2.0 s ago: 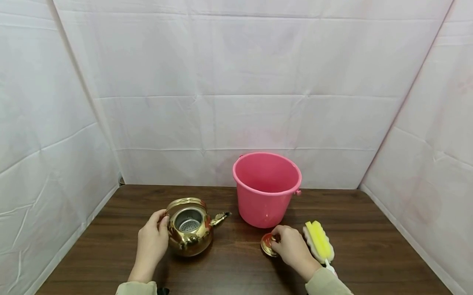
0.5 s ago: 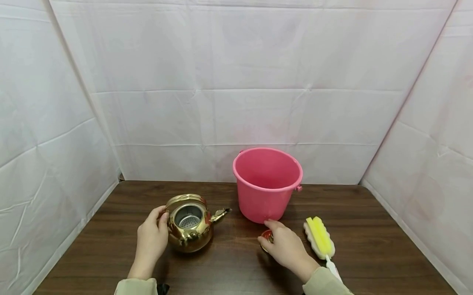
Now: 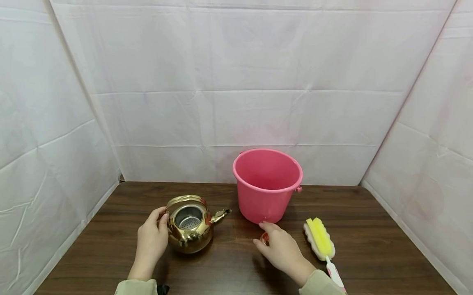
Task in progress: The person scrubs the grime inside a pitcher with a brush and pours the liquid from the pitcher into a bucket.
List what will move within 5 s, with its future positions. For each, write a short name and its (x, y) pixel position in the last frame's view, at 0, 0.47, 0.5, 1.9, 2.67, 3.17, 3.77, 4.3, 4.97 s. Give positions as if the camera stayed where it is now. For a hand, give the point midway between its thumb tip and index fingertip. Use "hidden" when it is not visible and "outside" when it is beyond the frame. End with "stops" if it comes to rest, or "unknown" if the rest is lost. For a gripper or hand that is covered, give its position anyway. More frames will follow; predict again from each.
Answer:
right hand: (258, 228) (254, 229) (254, 229) (244, 234) (237, 235) (235, 235) (231, 236) (229, 236) (225, 237)

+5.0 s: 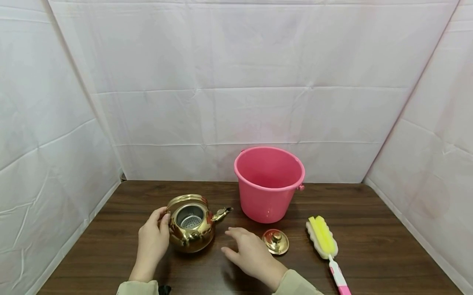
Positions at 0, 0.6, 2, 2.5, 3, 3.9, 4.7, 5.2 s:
right hand: (227, 236) (222, 236) (220, 236) (217, 236) (212, 234) (207, 232) (203, 231) (199, 230)

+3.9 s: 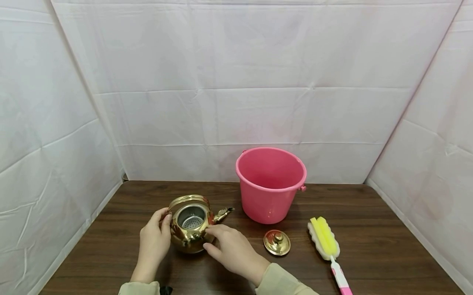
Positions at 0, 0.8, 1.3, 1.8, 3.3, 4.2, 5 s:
right hand: (209, 233) (205, 232) (201, 230) (198, 229) (194, 228) stops

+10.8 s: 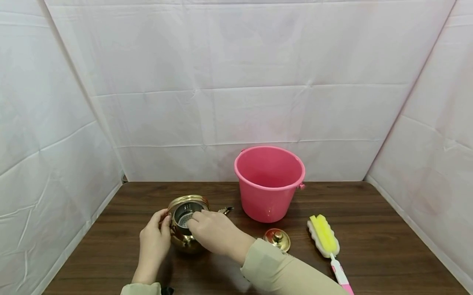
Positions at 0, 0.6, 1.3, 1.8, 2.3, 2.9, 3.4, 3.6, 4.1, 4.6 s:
round metal tea strainer: (188, 215) (191, 217) (199, 219) (203, 219) (207, 220) (215, 221) (221, 220) (224, 220) (232, 221) (235, 223)
right hand: (199, 223) (202, 226) (207, 229) (211, 229) (215, 230) (222, 232) (227, 230) (229, 230) (236, 230) (239, 232)

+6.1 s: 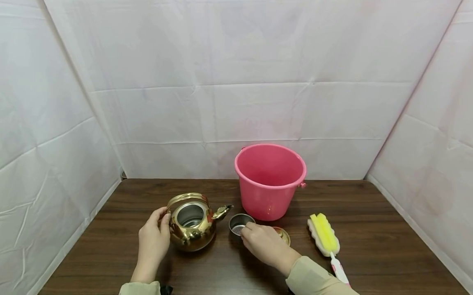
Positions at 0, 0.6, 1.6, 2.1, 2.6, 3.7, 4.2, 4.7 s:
right hand: (246, 234) (247, 236) (250, 239) (250, 242) (247, 244) (244, 235) (249, 234) (255, 232)

